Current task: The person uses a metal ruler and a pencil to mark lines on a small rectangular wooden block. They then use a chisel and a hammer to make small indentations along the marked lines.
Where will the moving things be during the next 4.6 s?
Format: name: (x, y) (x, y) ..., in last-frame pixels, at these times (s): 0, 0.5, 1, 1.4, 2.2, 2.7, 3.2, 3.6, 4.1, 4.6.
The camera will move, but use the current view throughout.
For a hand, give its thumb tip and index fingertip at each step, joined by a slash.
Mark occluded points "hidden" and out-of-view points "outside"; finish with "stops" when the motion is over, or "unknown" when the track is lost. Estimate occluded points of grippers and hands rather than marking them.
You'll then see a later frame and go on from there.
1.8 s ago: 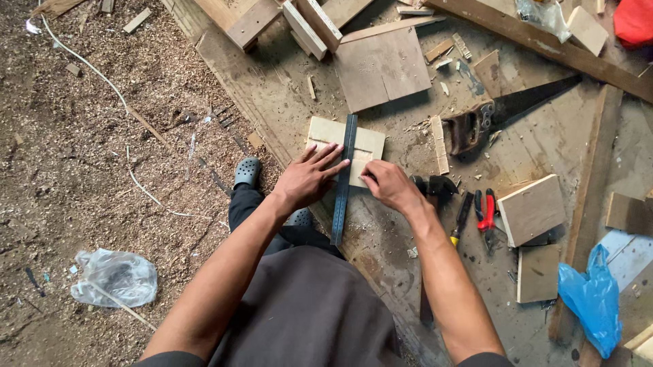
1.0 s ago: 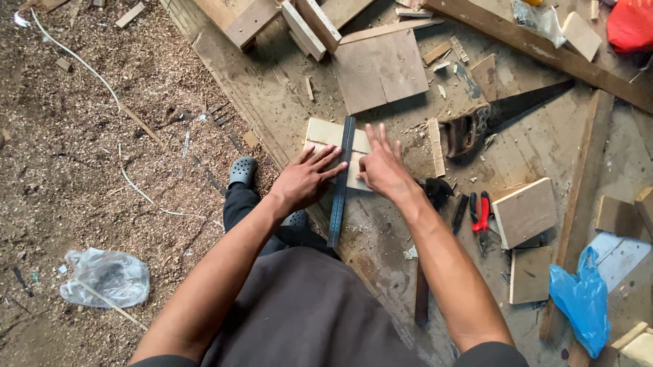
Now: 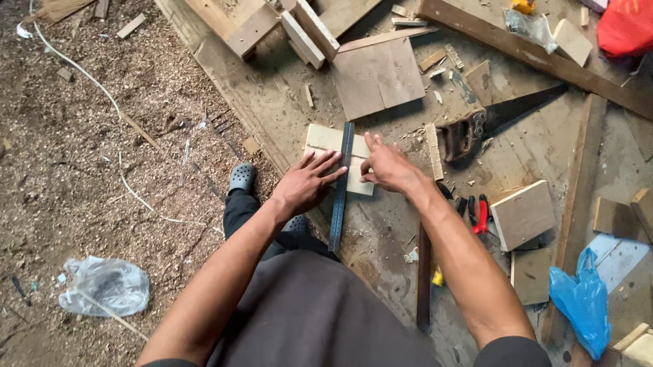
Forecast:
left hand: (327, 186)/(346, 165) (330, 187)/(346, 165) (329, 186)/(345, 165) (326, 186)/(345, 165) (328, 183)/(346, 163) (338, 196)/(345, 165) (341, 207)/(357, 176) (330, 205)/(355, 187) (341, 214)/(361, 208) (341, 187)/(345, 151)
right hand: (363, 182)/(361, 175) (358, 181)/(358, 176) (358, 176)/(362, 172) (358, 168)/(364, 164) (359, 165)/(360, 162) (367, 168)/(368, 169) (370, 194)/(370, 194) (375, 206)/(379, 204) (380, 212)/(379, 214) (336, 226)/(339, 226)

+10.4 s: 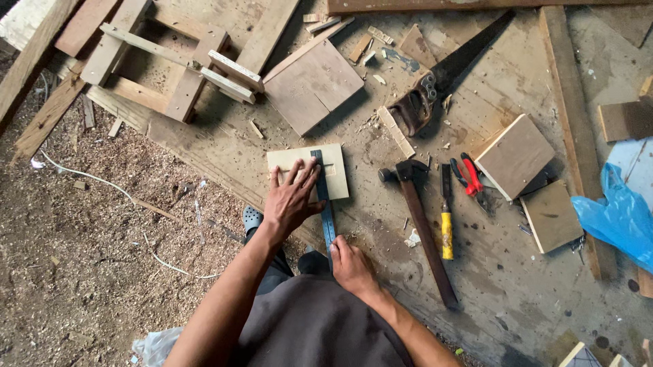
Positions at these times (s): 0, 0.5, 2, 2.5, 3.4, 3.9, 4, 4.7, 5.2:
small pencil stub: hidden hidden hidden (335, 148) (315, 150) (315, 149) (314, 149) (319, 148) (326, 146)
right hand: (331, 245)/(333, 247) (333, 247)/(334, 248) (343, 238)/(344, 241) (338, 150)/(335, 145) (320, 150)/(317, 146) (320, 151)/(317, 149) (320, 150)/(315, 149) (327, 150)/(322, 150) (328, 147)/(326, 144)

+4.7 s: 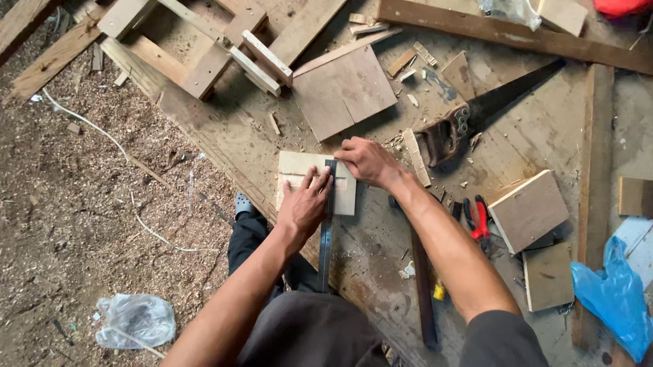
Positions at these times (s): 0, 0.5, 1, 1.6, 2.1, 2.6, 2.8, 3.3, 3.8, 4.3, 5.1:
small pencil stub: (336, 157) (344, 157) (366, 166) hidden hidden hidden hidden hidden hidden hidden hidden
left hand: (326, 212)/(332, 178) (329, 213)/(335, 177) (338, 225)/(339, 184) (345, 224)/(335, 182) (344, 219)/(332, 180) (339, 214)/(332, 184) (339, 210)/(332, 188) (340, 221)/(338, 190) (340, 221)/(339, 185) stops
right hand: (344, 161)/(338, 160) (346, 159)/(344, 155) (367, 173)/(366, 165) (365, 230)/(363, 234) (352, 250)/(347, 253) (357, 251)/(347, 253) (350, 250)/(344, 255) (346, 246)/(344, 249) stops

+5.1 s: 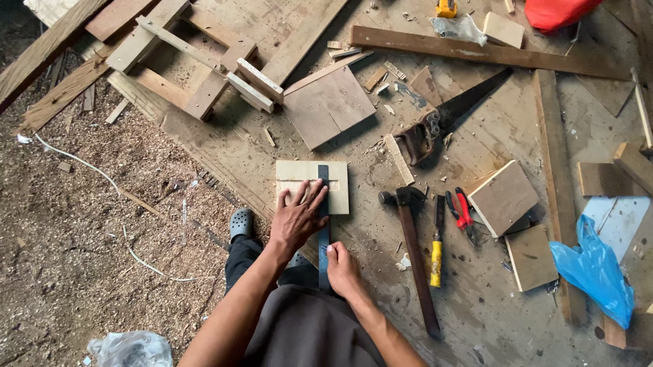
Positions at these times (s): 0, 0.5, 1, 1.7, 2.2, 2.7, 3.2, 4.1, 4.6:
metal ruler: (323, 229) (324, 229) (325, 228) (324, 233) (325, 233) (323, 236) (326, 270) (339, 229) (320, 232)
small pencil stub: hidden (344, 195) (322, 162) (318, 166) hidden hidden hidden hidden (342, 194)
left hand: (328, 220)/(325, 186) (329, 221)/(326, 186) (330, 221)/(328, 185) (328, 225)/(325, 187) (327, 221)/(327, 187) (324, 219)/(323, 189) (321, 222)/(322, 199) (328, 219)/(328, 222) (317, 221)/(329, 193)
right hand: (330, 247)/(330, 251) (343, 196)/(347, 197) (325, 165)/(325, 160) (320, 165)/(321, 161) (318, 168)/(319, 167) (317, 171)/(322, 176) (316, 170)/(317, 178) (312, 185)/(313, 187) (342, 193)/(344, 192)

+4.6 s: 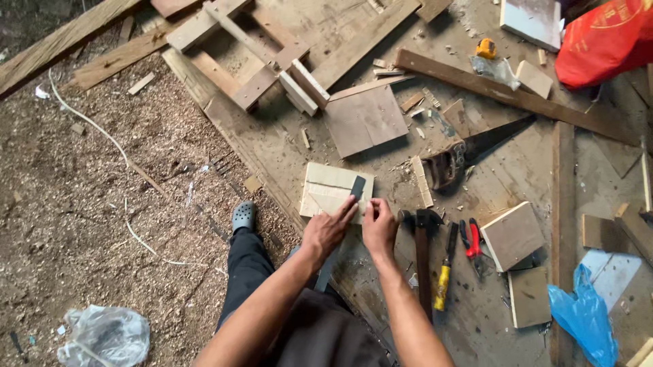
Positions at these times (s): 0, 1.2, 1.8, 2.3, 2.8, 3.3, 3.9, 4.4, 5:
metal ruler: (339, 234) (287, 189) (284, 166) (282, 167) stops
small pencil stub: (368, 202) (361, 169) (353, 180) (351, 181) (350, 180) stops
left hand: (337, 224)/(354, 199) (288, 192)/(314, 180) (310, 181)/(308, 161) (310, 184)/(306, 163) (310, 184)/(306, 163) (310, 183)/(307, 162) (309, 185)/(311, 158) (321, 189)/(321, 166) (322, 190)/(323, 167)
right hand: (369, 201)/(370, 201) (361, 172)/(363, 170) (351, 182)/(354, 179) (349, 183)/(352, 180) (349, 183)/(351, 180) (350, 183)/(350, 180) (350, 183)/(351, 179) (350, 182)/(350, 177) (348, 180)/(348, 175)

